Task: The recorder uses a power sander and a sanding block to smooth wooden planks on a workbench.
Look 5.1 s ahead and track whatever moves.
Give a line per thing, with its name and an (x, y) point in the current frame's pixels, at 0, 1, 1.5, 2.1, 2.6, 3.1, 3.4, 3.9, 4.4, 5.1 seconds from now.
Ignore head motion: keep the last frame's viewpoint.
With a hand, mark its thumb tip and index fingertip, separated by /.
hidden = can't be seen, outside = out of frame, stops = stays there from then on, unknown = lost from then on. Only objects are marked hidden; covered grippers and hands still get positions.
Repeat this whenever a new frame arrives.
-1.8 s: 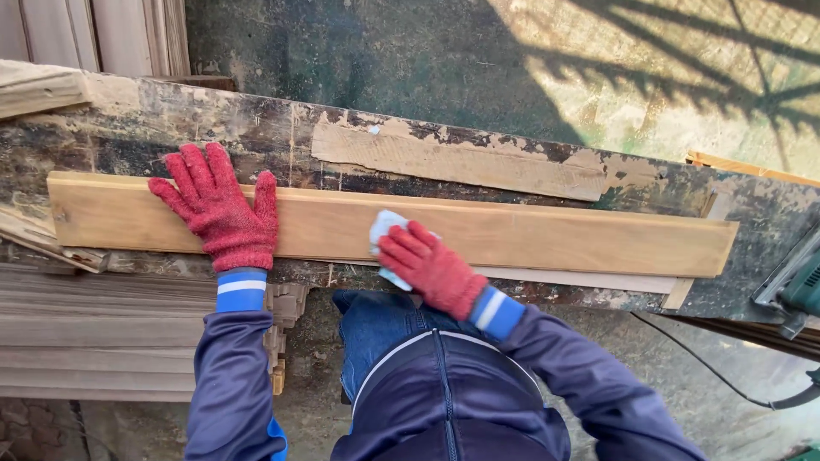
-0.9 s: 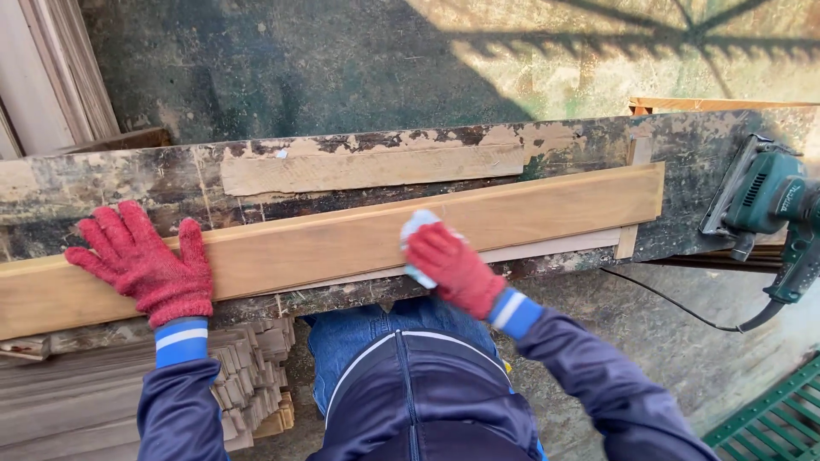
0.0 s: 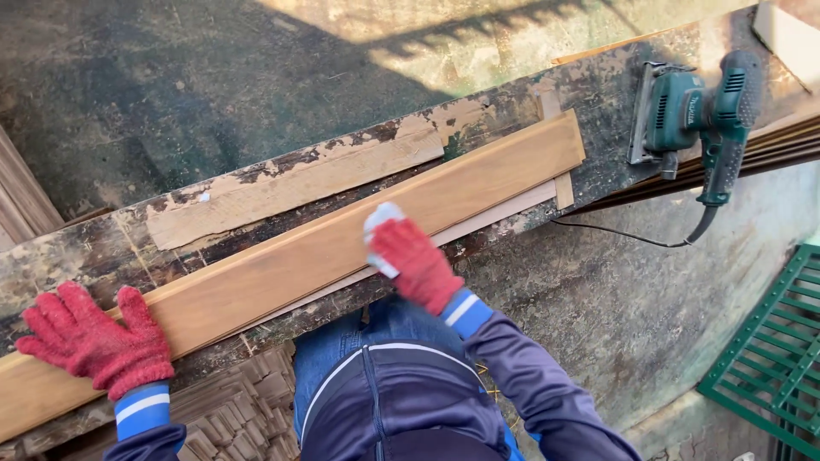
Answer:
long light-brown wooden plank: (272, 277) (283, 272) (289, 265) (264, 277) (265, 279) (293, 266) (291, 262) (292, 270) (275, 280) (291, 270)
pale blue sandpaper piece: (383, 233) (489, 187) (543, 160) (454, 187) (477, 175) (526, 159) (496, 177) (525, 174) (462, 205) (377, 266)
left hand: (130, 291)/(65, 285) (347, 234)/(298, 213) (348, 231)/(300, 211) (348, 225)/(299, 208) (348, 225)/(299, 210) (350, 230)/(300, 208) (350, 231)/(298, 208) (347, 232)/(297, 212) (354, 235)/(305, 216) (372, 276)/(365, 272)
right hand: (382, 261)/(372, 236) (465, 218)/(472, 191) (507, 187)/(522, 161) (474, 214)/(442, 198) (486, 209)/(459, 186) (509, 190)/(501, 168) (495, 198)/(488, 181) (521, 195)/(519, 173) (465, 232)/(453, 212) (402, 265)/(388, 226)

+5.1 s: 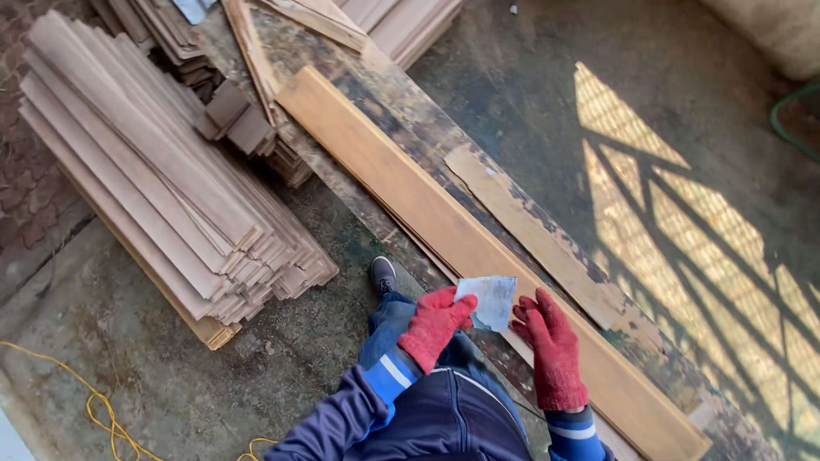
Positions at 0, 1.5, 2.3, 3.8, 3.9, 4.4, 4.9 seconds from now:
long light-brown wooden plank: (459, 237) (385, 149) (396, 165) (423, 209) stops
pale blue sandpaper piece: (487, 301) (345, 169) (303, 128) (440, 257) (412, 234) (441, 253) (465, 276)
left hand: (480, 298)/(473, 295) (304, 75)/(305, 71) (301, 74)/(298, 71) (390, 122)/(387, 92) stops
right hand: (522, 310)/(535, 292) (340, 164)/(360, 161) (293, 122)/(316, 127) (434, 247)/(452, 246) (409, 224)/(426, 225) (433, 242)/(454, 247) (460, 268)/(481, 271)

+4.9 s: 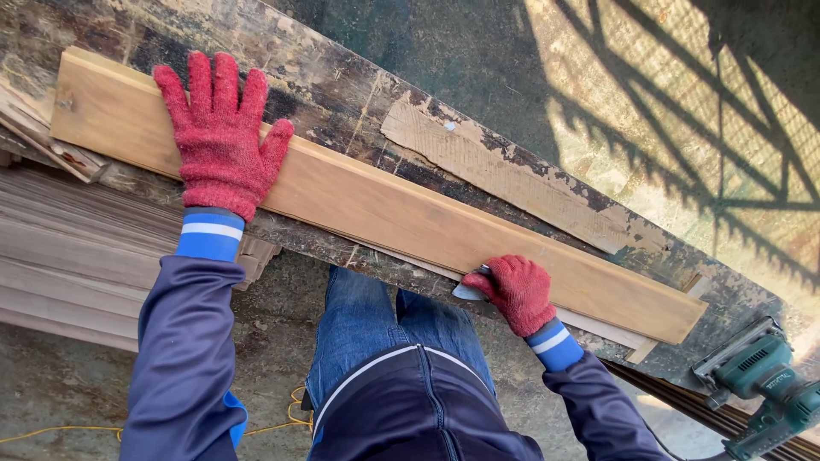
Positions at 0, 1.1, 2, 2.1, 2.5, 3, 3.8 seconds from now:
long light-brown wooden plank: (382, 210) (393, 215) (395, 215) (401, 211) (415, 215) (436, 226) (430, 230)
pale blue sandpaper piece: (470, 286) (505, 299) (470, 291) (498, 297) (577, 321) (633, 339) (710, 372)
left hand: (288, 122)/(257, 69) (289, 124)/(260, 67) (493, 199)/(466, 161) (493, 200)/(467, 161) (491, 198)/(467, 159) (496, 201)/(475, 159) (489, 208)/(462, 162)
right hand: (461, 278)/(486, 272) (497, 289)/(517, 284) (463, 279)/(482, 271) (489, 286)/(509, 280) (566, 311)/(586, 308) (623, 329)/(642, 325) (713, 360)/(731, 371)

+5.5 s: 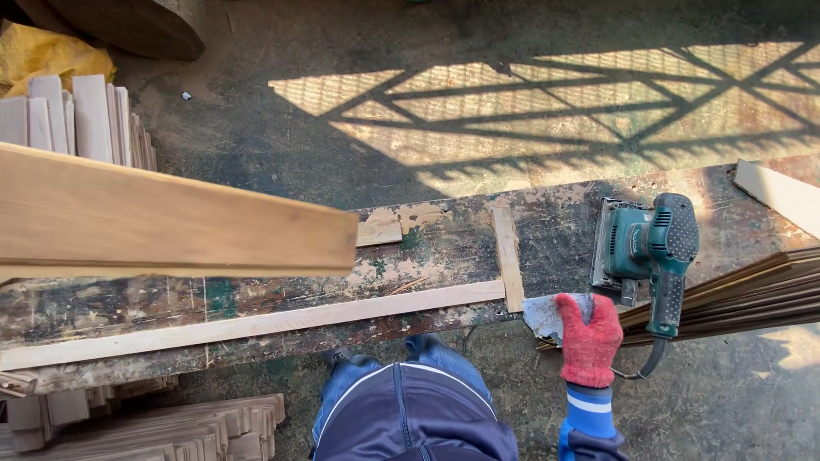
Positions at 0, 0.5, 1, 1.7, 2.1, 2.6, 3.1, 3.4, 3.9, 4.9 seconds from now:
long light-brown wooden plank: hidden (233, 296) (294, 291) (262, 298) (188, 314) (144, 313) (171, 307) (200, 304) (280, 301) (281, 292)
pale blue sandpaper piece: (551, 316) (545, 306) (502, 266) (189, 342) (170, 354) (101, 366) (132, 362) (122, 366) (275, 329) (307, 321)
right hand: (561, 300)/(580, 303) (555, 286)/(570, 287) (500, 246)/(514, 250) (161, 345)/(198, 313) (155, 348)/(182, 330) (92, 363)/(112, 345) (118, 359)/(143, 343) (106, 362)/(133, 345) (266, 325)/(282, 309) (294, 313)/(303, 302)

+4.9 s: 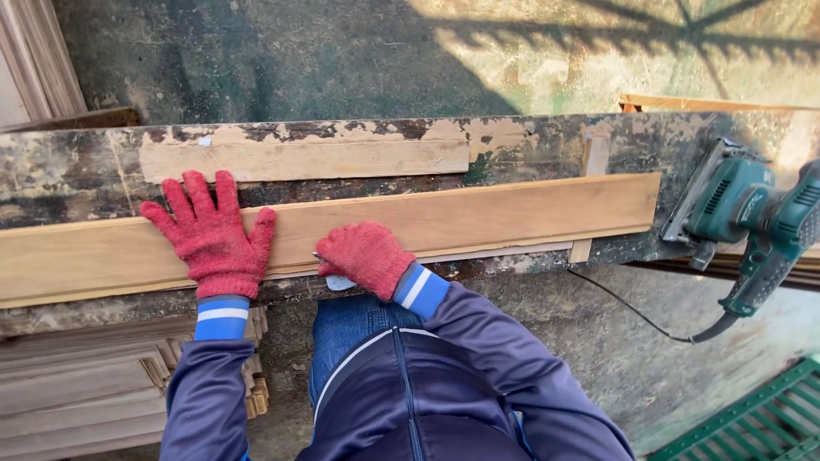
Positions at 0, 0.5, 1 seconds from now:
pale blue sandpaper piece: (338, 277) (404, 271) (572, 250)
left hand: (271, 212)/(220, 173) (271, 215)/(223, 175) (273, 207)/(267, 171)
right hand: (321, 267)/(330, 251) (390, 259)/(406, 247) (564, 242)/(580, 230)

